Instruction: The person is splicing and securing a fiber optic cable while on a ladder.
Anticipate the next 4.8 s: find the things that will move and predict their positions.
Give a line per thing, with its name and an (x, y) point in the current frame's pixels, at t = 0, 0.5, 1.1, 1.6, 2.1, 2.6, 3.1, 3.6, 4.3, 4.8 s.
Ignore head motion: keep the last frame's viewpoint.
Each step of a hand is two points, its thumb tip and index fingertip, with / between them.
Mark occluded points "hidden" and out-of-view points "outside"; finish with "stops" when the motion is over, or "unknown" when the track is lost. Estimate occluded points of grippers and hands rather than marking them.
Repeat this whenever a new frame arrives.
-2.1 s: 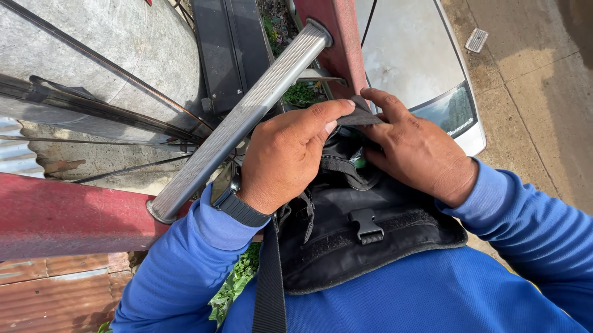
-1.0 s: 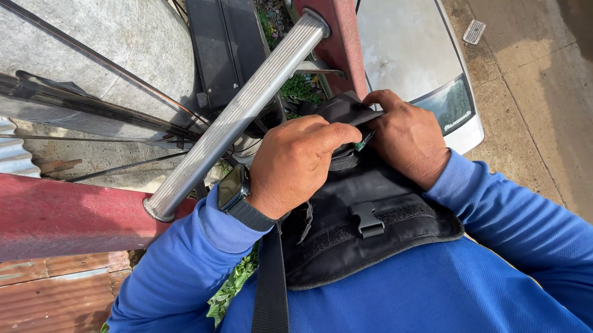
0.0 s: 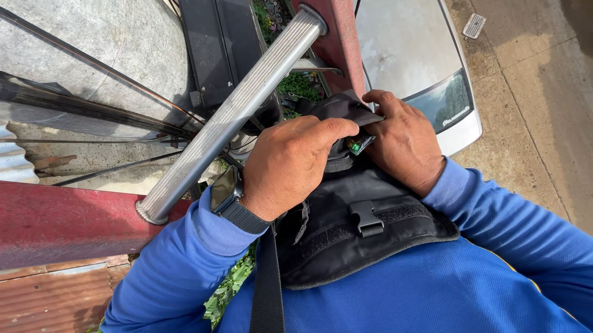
small white cleaning wipe: hidden hidden hidden hidden hidden hidden (368, 126) (296, 98) (341, 154) (367, 136)
left hand: (333, 136)/(353, 126) (334, 133)/(353, 120) (332, 130)/(350, 115) (324, 128)/(337, 118) (326, 137)/(339, 135) (346, 132)/(341, 133) (370, 137)/(367, 132) (300, 98)/(308, 104) (335, 156)/(329, 146) (228, 221)/(226, 207)
right hand: (362, 142)/(359, 127) (362, 125)/(363, 120) (348, 121)/(345, 111) (369, 150)/(360, 135) (370, 146)/(372, 137) (371, 143)/(373, 138) (379, 134)/(379, 119) (385, 155)/(395, 167) (354, 151)/(352, 144) (384, 133)/(378, 128)

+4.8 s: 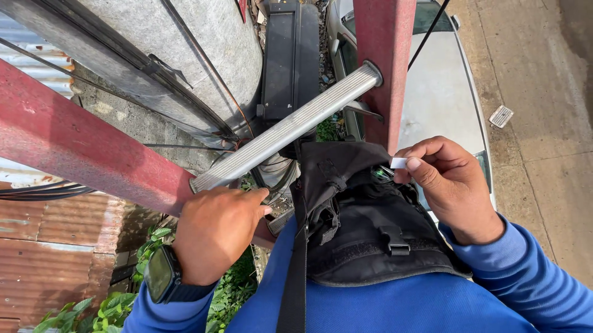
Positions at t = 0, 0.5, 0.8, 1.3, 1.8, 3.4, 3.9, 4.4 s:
small white cleaning wipe: (398, 163) (362, 169) (363, 166) (351, 166) (362, 172) (437, 186) (444, 197) (453, 181)
left hand: (267, 204)/(268, 193) (364, 182)/(354, 167) (362, 175)/(358, 165) (350, 170)/(353, 162) (361, 174)/(361, 158) unknown
right hand: (414, 163)/(409, 158) (377, 168)/(385, 163) (379, 169)/(385, 162) (378, 163)/(366, 152) (373, 174)/(368, 164) (446, 190)/(445, 182) (453, 200)/(451, 193) (463, 188)/(462, 179)

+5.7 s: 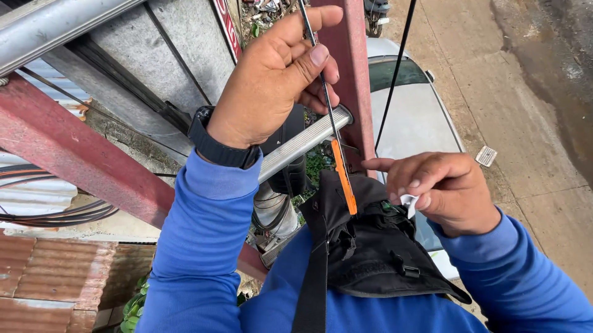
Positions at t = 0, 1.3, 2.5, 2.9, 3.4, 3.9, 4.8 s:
small white cleaning wipe: (409, 203) (307, 147) (337, 134) (334, 129) (353, 100) (416, 92) (383, 112)
black fiber cable with orange tip: (334, 128) (298, 150) (341, 159) (341, 159) (334, 163) (362, 107) (360, 109)
orange plastic fiber length guide: (345, 180) (293, 153) (283, 131) (287, 136) (271, 116) hidden hidden
left hand: (324, 49)/(339, 16) (287, 134)/(304, 125) (288, 93)/(287, 90) (288, 109)/(285, 105) (315, 141)/(329, 139) (348, 129)/(355, 97) (342, 122)/(338, 89)
right hand: (421, 203)/(417, 194) (320, 145)/(321, 137) (348, 137)/(349, 131) (346, 132)/(346, 125) (370, 97)/(368, 99) (428, 97)/(422, 91) (381, 124)/(380, 103)

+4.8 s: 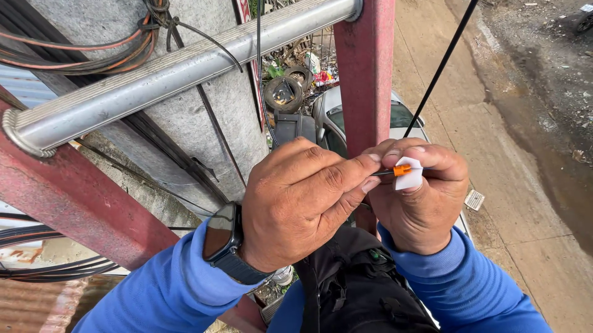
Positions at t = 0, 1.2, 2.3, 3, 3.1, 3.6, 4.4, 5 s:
small white cleaning wipe: (409, 176) (471, 146) (399, 163) (443, 157) (439, 159) (416, 182) hidden hidden
black fiber cable with orange tip: (387, 172) (374, 166) (376, 169) (372, 162) (372, 159) (363, 149) (354, 143) (357, 163)
left hand: (374, 188)/(374, 158) (365, 180)/(364, 158) (368, 184)/(366, 158) (363, 177)/(361, 153) (361, 171)/(359, 148) (341, 157)/(349, 143) (318, 169)/(341, 159) (316, 174)/(327, 175)
right hand: (407, 188)/(405, 166) (480, 159)/(463, 163) (406, 172)/(404, 160) (448, 165)/(443, 160) (445, 165)/(440, 163) (420, 189)/(428, 182) (422, 251)/(420, 245) (388, 273)/(382, 265)

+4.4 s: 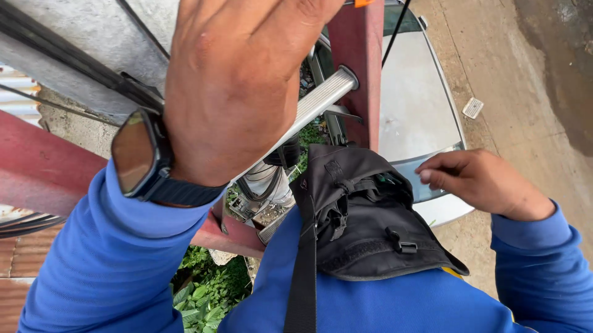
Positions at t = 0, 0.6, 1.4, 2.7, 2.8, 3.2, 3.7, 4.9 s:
black fiber cable with orange tip: (352, 3) (358, 48) (363, 82) (360, 122) (359, 123) (357, 121) (355, 121) (352, 114)
green and white fiber connector: hidden hidden hidden hidden hidden (381, 161) (368, 168) (383, 161)
clear plastic connector packet: hidden hidden hidden hidden hidden (384, 158) (374, 167) (386, 155)
left hand: (301, 54)/(333, 30) (302, 71)/(318, 71) (352, 124)/(358, 88) (355, 149)/(343, 141) (356, 147)/(345, 142) (349, 146)/(339, 142) (349, 145)/(338, 142) (342, 134)/(332, 133)
right hand: (429, 167)/(427, 162) (391, 193)/(385, 186) (365, 165)/(340, 146) (367, 151)/(382, 145) (363, 147)/(374, 140) (394, 154)/(401, 154) (367, 173)/(385, 173) (414, 139)/(404, 143)

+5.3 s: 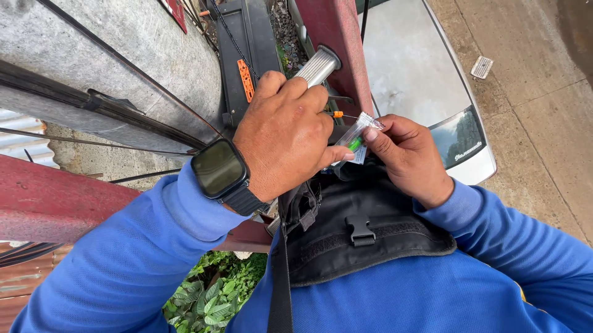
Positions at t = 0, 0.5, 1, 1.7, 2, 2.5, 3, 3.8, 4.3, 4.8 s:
black fiber cable with orange tip: (331, 114) (340, 118) (340, 103) (321, 76) (330, 93) (323, 96) (323, 98) (319, 104) (319, 105) (315, 97)
green and white fiber connector: (352, 148) (343, 156) (357, 136) (329, 120) (351, 128) (347, 122) (348, 124) (350, 122) (360, 124) (445, 91)
clear plastic connector packet: (358, 138) (352, 140) (366, 120) (329, 115) (357, 125) (366, 119) (367, 125) (356, 125) (365, 133) (363, 108)
left hand: (347, 163)/(317, 132) (342, 153)/(322, 147) (353, 135)/(333, 133) (348, 140)/(339, 78) (353, 153)/(328, 122) (346, 142)/(326, 119) (341, 138)/(327, 125) (343, 140)/(329, 111) (355, 147)/(323, 132) (347, 135)/(321, 113)
right hand: (372, 132)/(365, 138) (360, 159)/(363, 136) (353, 185)/(354, 158) (343, 148)/(340, 122) (367, 149)/(367, 111) (393, 115)/(412, 90) (385, 135)/(385, 110) (381, 128)/(371, 108) (373, 138)/(384, 116) (459, 108)/(460, 93)

